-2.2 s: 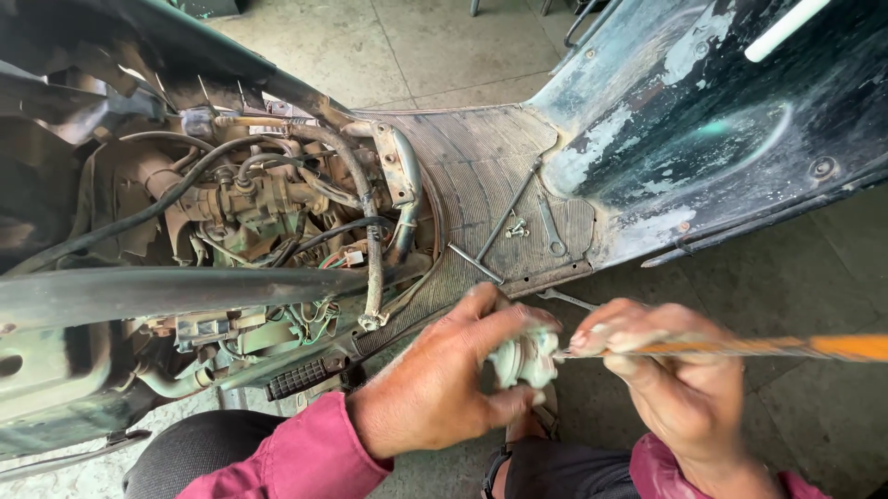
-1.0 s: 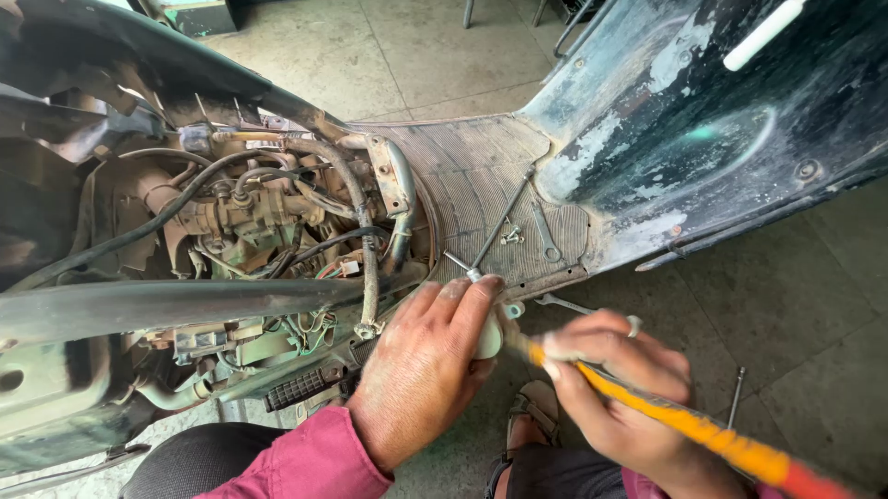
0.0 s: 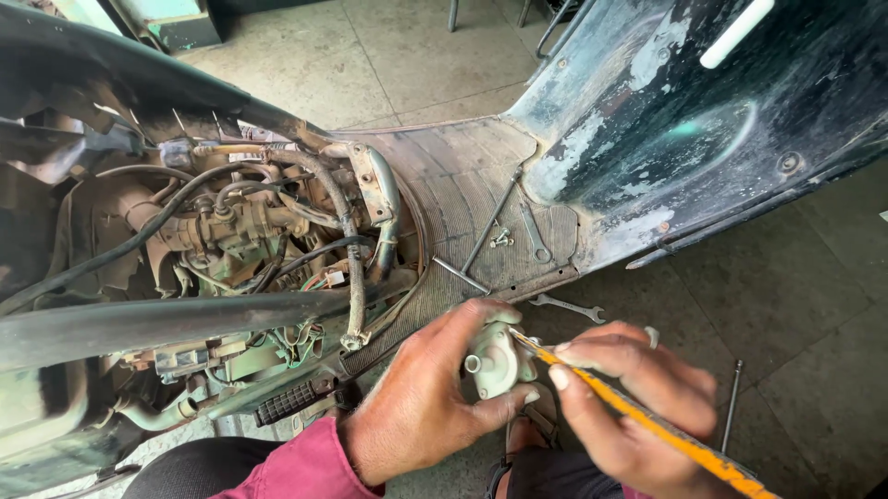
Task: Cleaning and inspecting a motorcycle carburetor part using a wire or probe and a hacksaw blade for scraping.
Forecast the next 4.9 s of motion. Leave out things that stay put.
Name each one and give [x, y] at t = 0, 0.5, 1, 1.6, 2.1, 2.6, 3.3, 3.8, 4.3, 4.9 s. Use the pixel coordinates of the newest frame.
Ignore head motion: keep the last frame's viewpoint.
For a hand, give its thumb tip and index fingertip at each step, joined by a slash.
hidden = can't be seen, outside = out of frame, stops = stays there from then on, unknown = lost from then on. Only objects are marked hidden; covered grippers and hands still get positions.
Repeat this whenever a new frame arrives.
small grey metal carburetor valve part: [497, 362] [489, 352] [494, 362] [506, 371] [505, 380] [501, 355] [469, 320] stops
orange hacksaw blade: [645, 419] [673, 419] [713, 426] [722, 377] [705, 352] [696, 382] [597, 434] [625, 410] [650, 419] [589, 417]
left hand: [523, 400]/[512, 313] [503, 384]/[497, 304] [519, 399]/[504, 315] [487, 357]/[510, 337] [497, 332]/[505, 341] [488, 333]/[485, 329] [458, 315]/[461, 290] [448, 316]/[451, 289] [442, 318]/[451, 285] [449, 320]/[460, 282]
right hand: [567, 368]/[575, 350] [569, 360]/[568, 346] [602, 387]/[594, 376] [632, 364]/[617, 340] [596, 356]/[586, 342] [576, 353]/[574, 339] [515, 373]/[518, 364] [518, 357]/[523, 348] [530, 371]/[538, 362] [525, 366]/[523, 339]

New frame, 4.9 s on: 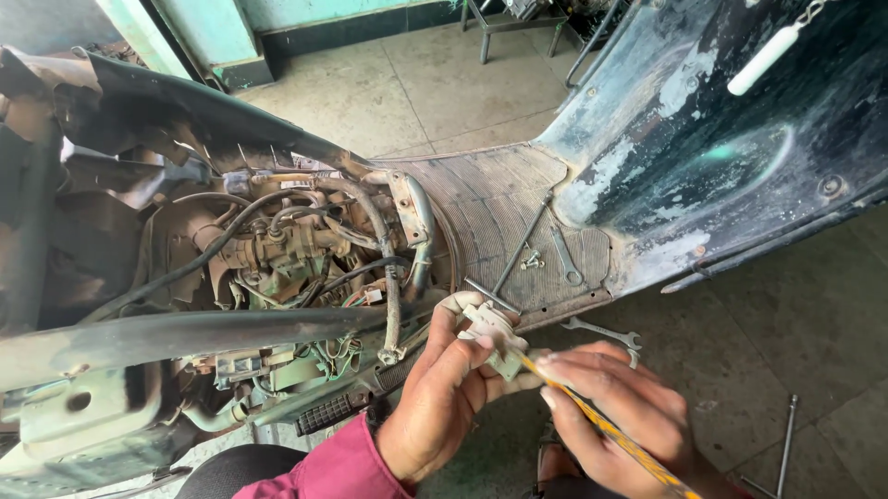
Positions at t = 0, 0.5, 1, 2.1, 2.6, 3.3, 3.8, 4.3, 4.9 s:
small grey metal carburetor valve part: [495, 337] [491, 330] [490, 327] hidden [501, 340] [525, 379] [517, 368] [531, 381] [531, 393]
orange hacksaw blade: [617, 437] [649, 450] [647, 433] hidden hidden [671, 450] [653, 464] [723, 442] [765, 423]
left hand: [480, 338]/[491, 302] [494, 354]/[485, 286] [476, 339]/[490, 287] unknown

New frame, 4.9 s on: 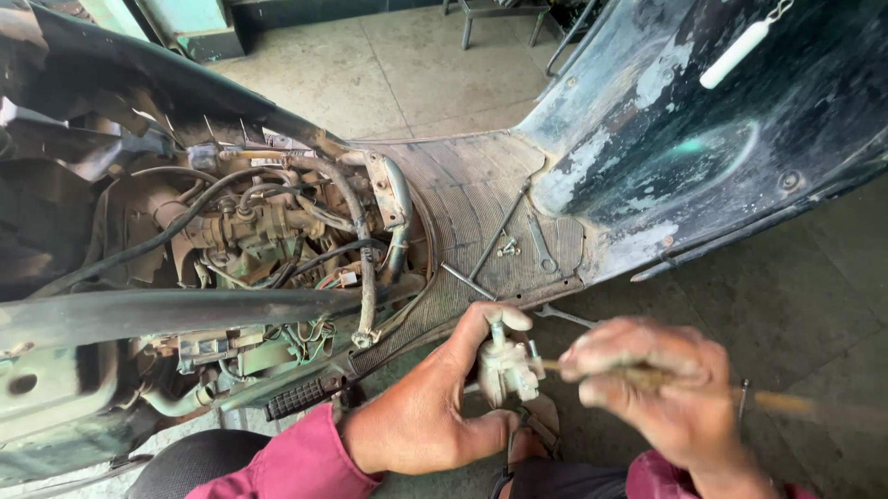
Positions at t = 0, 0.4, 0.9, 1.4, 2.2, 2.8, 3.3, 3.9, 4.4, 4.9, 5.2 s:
small grey metal carburetor valve part: [506, 369] [504, 370] [510, 377] [509, 377] [516, 373] [510, 376] [514, 383] [512, 384] [527, 400] [519, 397] [513, 387]
orange hacksaw blade: [721, 394] [710, 378] [688, 387] [688, 380] [731, 361] [711, 375] [703, 359] [705, 352] [685, 355] [697, 352] [703, 356]
left hand: [504, 424]/[526, 330] [511, 405]/[513, 349] [514, 411]/[520, 358] [513, 412]/[519, 358] [518, 414]/[529, 353] [518, 411]/[532, 340] [520, 419]/[534, 354] [513, 420]/[537, 362] [530, 440]/[549, 377] [524, 437]/[545, 373] [518, 430]/[540, 365]
right hand: [591, 391]/[591, 373] [588, 379]/[588, 361] [576, 379]/[577, 366] [580, 373]/[584, 364] [643, 361]/[643, 342] [631, 388]/[612, 376] [599, 380]/[588, 373] [596, 379]/[589, 369] [574, 404]/[564, 389] [585, 390]/[584, 373] [615, 391]/[610, 379]

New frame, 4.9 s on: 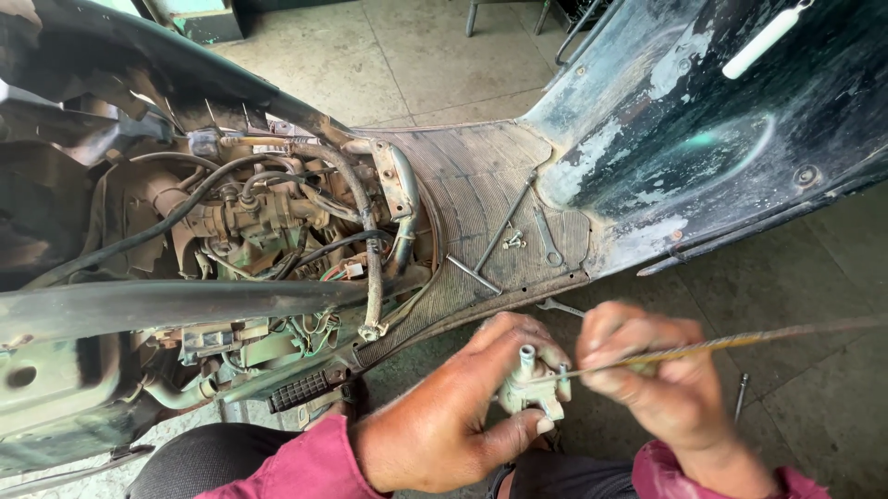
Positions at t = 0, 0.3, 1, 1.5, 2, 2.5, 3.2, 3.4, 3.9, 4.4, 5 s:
small grey metal carburetor valve part: [531, 390] [525, 380] [542, 393] [530, 385] [537, 392] [539, 398] [525, 365] [522, 362] [522, 358] [509, 349] [507, 354]
orange hacksaw blade: [715, 345] [722, 350] [710, 350] [716, 345] [712, 346] [757, 374] [732, 424] [726, 423] [722, 417] [667, 436] [702, 414]
left hand: [535, 430]/[558, 366] [529, 423]/[553, 357] [544, 435]/[567, 370] [534, 427]/[555, 363] [538, 430]/[561, 365] [541, 437]/[565, 373] [524, 410]/[547, 333] [525, 403]/[541, 326] [517, 402]/[541, 321] [521, 391]/[530, 318] [515, 389]/[523, 326]
right hand: [597, 382]/[596, 365] [629, 384]/[625, 372] [596, 400]/[593, 387] [618, 384]/[616, 372] [609, 383]/[606, 370] [676, 398]/[656, 368] [612, 419]/[606, 406] [604, 404]/[600, 400] [585, 387]/[586, 382] [575, 389]/[568, 374] [565, 380]/[566, 372]

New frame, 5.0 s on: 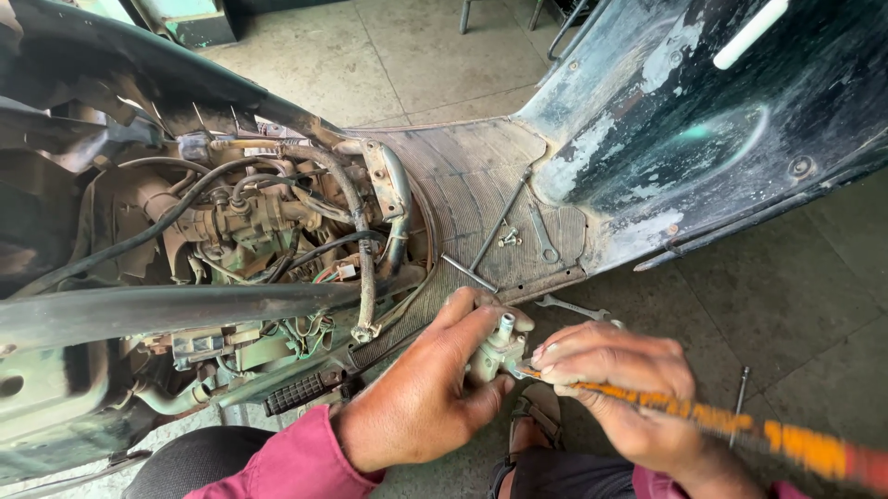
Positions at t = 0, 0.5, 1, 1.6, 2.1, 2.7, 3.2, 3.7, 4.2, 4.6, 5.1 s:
small grey metal carburetor valve part: [498, 353] [504, 350] [505, 353] [508, 356] [502, 344] [513, 355] [516, 364] [508, 375] [514, 385] stops
orange hacksaw blade: [694, 412] [698, 392] [690, 380] [702, 394] [704, 409] [715, 363] [718, 390] [696, 447] [714, 382] [715, 362] [706, 365]
left hand: [506, 389]/[514, 325] [506, 386]/[526, 324] [505, 386]/[527, 321] [508, 389]/[533, 327] [494, 379]/[526, 315] [513, 395]/[531, 327] [522, 400]/[535, 309] [510, 406]/[532, 336] [524, 405]/[548, 342] [523, 406]/[549, 338] [520, 410]/[542, 331]
right hand: [556, 379]/[557, 371] [563, 365]/[561, 358] [573, 362]/[567, 350] [572, 381]/[569, 374] [558, 389]/[556, 381] [599, 362]/[581, 347] [588, 361]/[576, 347] [580, 395]/[574, 384] [592, 375]/[578, 363] [588, 369]/[573, 357] [578, 368]/[563, 353]

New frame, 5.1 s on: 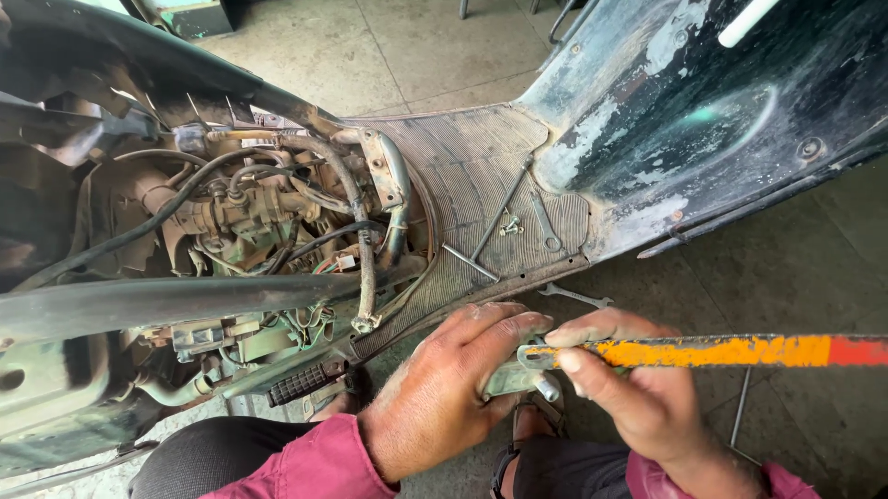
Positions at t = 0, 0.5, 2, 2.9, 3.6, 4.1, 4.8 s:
orange hacksaw blade: [708, 352] [711, 348] [729, 346] [707, 335] [696, 341] [699, 353] [698, 376]
left hand: [521, 398]/[542, 319] [532, 408]/[554, 332] [505, 395]/[541, 322] [494, 368]/[529, 306] [496, 375]/[529, 321] [483, 380]/[529, 321] [489, 385]/[536, 327]
right hand: [579, 357]/[564, 342] [593, 373]/[579, 359] [630, 365]/[607, 349] [613, 356]/[598, 332] [598, 387]/[577, 357] [604, 399]/[584, 365] [599, 413]/[579, 383]

